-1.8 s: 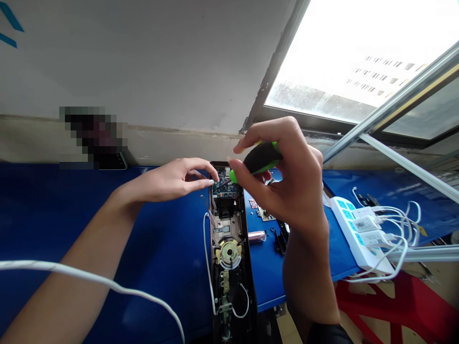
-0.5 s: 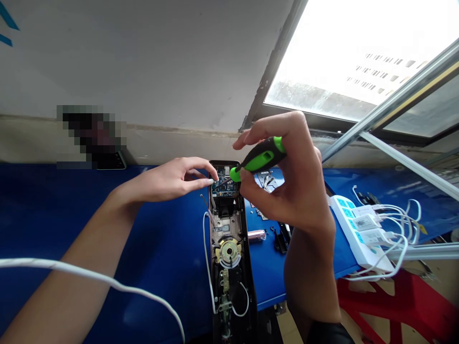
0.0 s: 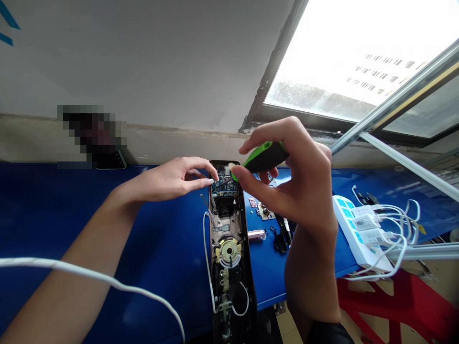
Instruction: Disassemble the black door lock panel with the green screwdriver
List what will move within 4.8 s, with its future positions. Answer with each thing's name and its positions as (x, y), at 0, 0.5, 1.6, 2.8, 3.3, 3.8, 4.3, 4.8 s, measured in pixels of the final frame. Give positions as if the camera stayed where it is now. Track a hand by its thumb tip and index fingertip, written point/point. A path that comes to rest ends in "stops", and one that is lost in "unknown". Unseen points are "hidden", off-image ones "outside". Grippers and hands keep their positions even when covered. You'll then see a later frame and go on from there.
green and black screwdriver: (256, 161) (257, 160) (324, 170) (332, 181) (325, 171) (314, 128) (282, 130) (282, 127)
left hand: (216, 185)/(218, 179) (216, 182)/(218, 178) (250, 198)/(248, 203) unknown
right hand: (243, 174)/(247, 158) (249, 170)/(252, 152) (315, 180)/(317, 156) (326, 186)/(326, 173) (317, 178)/(320, 158) (301, 130)/(332, 97) (270, 136)/(281, 107) (267, 137)/(281, 108)

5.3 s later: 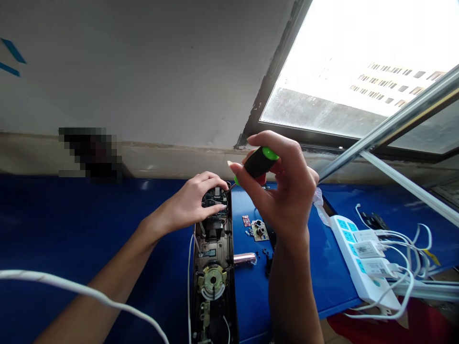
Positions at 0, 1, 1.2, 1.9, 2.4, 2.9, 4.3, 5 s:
green and black screwdriver: (254, 166) (260, 170) (262, 168) (259, 169) (261, 170) (262, 169) stops
right hand: (241, 167)/(247, 147) (250, 176)/(253, 151) (247, 172)/(257, 152) (247, 177)/(256, 146) (245, 173)/(255, 149) (247, 177)/(260, 145) (251, 177)/(260, 150) (252, 172)/(261, 151)

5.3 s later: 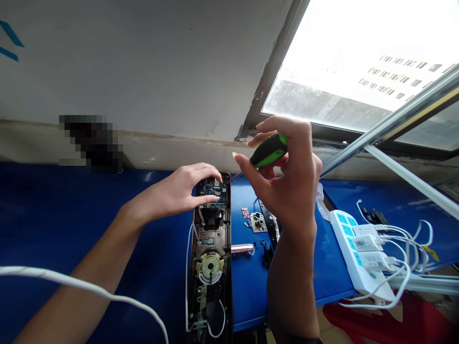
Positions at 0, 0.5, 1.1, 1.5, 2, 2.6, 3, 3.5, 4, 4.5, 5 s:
green and black screwdriver: (263, 155) (293, 154) (294, 195) (309, 198) (314, 200) (294, 187) (257, 155) (209, 150) (213, 151) (201, 149) (204, 154)
left hand: (220, 199)/(222, 182) (226, 194)/(225, 185) (250, 223)/(241, 232) (246, 221)/(252, 229) (251, 216)/(251, 226) (219, 203)/(220, 198) (196, 182)/(200, 176) (195, 179)/(203, 174) (202, 177)/(204, 174) (201, 179)/(205, 180) (203, 179)/(203, 182)
right hand: (249, 160)/(259, 135) (279, 161)/(310, 129) (292, 201)/(285, 180) (306, 203)/(302, 183) (310, 205)/(308, 188) (285, 196)/(291, 167) (242, 165)/(295, 119) (206, 160)/(205, 125) (203, 158)/(203, 122) (203, 161)/(176, 106) (190, 158)/(181, 127)

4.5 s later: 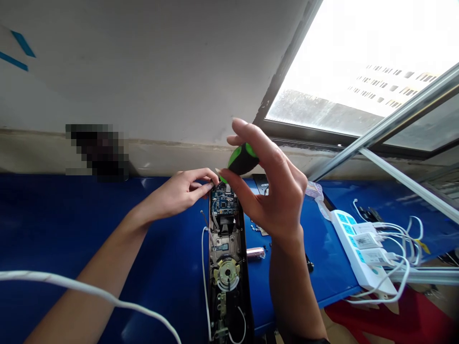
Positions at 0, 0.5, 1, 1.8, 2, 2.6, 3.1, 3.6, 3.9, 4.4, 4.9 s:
green and black screwdriver: (239, 162) (239, 166) (248, 166) (250, 169) (253, 169) (253, 168) (253, 169) (252, 167) (252, 166) (251, 166) (257, 168)
right hand: (232, 171)/(230, 127) (220, 169)/(226, 144) (237, 171)/(241, 150) (236, 175)/(244, 143) (241, 175)/(247, 142) (242, 178)/(245, 150) (240, 175)/(245, 148) (239, 173)/(245, 145) (240, 178)/(245, 140) (236, 174)/(246, 141) (241, 170)/(250, 140)

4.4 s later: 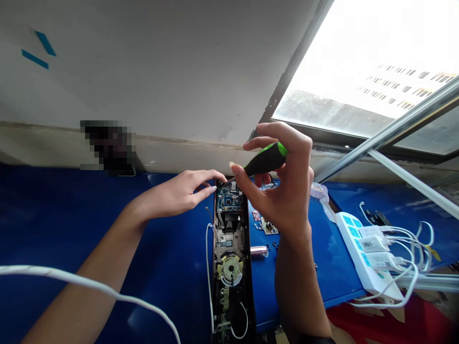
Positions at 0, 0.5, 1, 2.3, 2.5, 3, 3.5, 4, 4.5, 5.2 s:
green and black screwdriver: (260, 162) (266, 165) (264, 168) (331, 203) (317, 206) (328, 209) (331, 209) (330, 210) (329, 210) (288, 207)
left hand: (217, 190)/(228, 183) (217, 187)/(226, 180) (218, 187)/(226, 181) (261, 226)/(250, 227) (271, 226)/(263, 235) (260, 220)/(263, 227) (258, 221)/(262, 228) (260, 223)/(263, 227) (261, 223)/(266, 225) (252, 231)/(253, 221)
right hand: (244, 171)/(256, 138) (248, 167)/(260, 137) (251, 176)/(260, 135) (319, 212)/(315, 176) (314, 213)/(300, 184) (323, 214)/(314, 185) (328, 217)/(317, 187) (327, 217)/(316, 186) (324, 218)/(313, 187) (286, 215)/(275, 193)

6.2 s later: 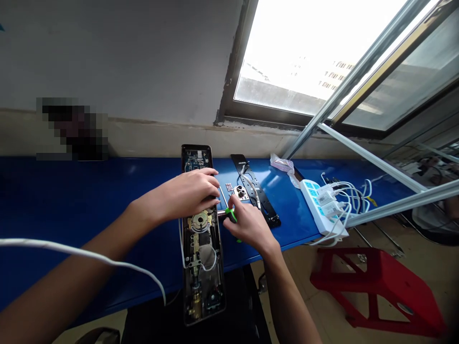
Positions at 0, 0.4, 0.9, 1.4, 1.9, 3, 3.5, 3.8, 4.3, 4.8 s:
green and black screwdriver: (231, 214) (229, 219) (221, 217) (224, 214) (230, 212) (226, 217) stops
left hand: (219, 201)/(217, 204) (213, 200)/(216, 210) (211, 191)/(213, 200) (211, 190)/(212, 197) (210, 191)/(213, 197) (184, 165)/(187, 169) (186, 161)/(188, 158) (189, 162)/(190, 158) (186, 157)/(179, 159) (185, 165)/(175, 160)
right hand: (230, 218)/(229, 210) (226, 220)/(224, 214) (218, 217)/(216, 211) (222, 215)/(218, 209) (223, 213)/(221, 200) (203, 152)/(199, 155) (204, 167)/(203, 167) (206, 161)/(202, 159) (213, 157)/(218, 162) (210, 163)/(213, 170)

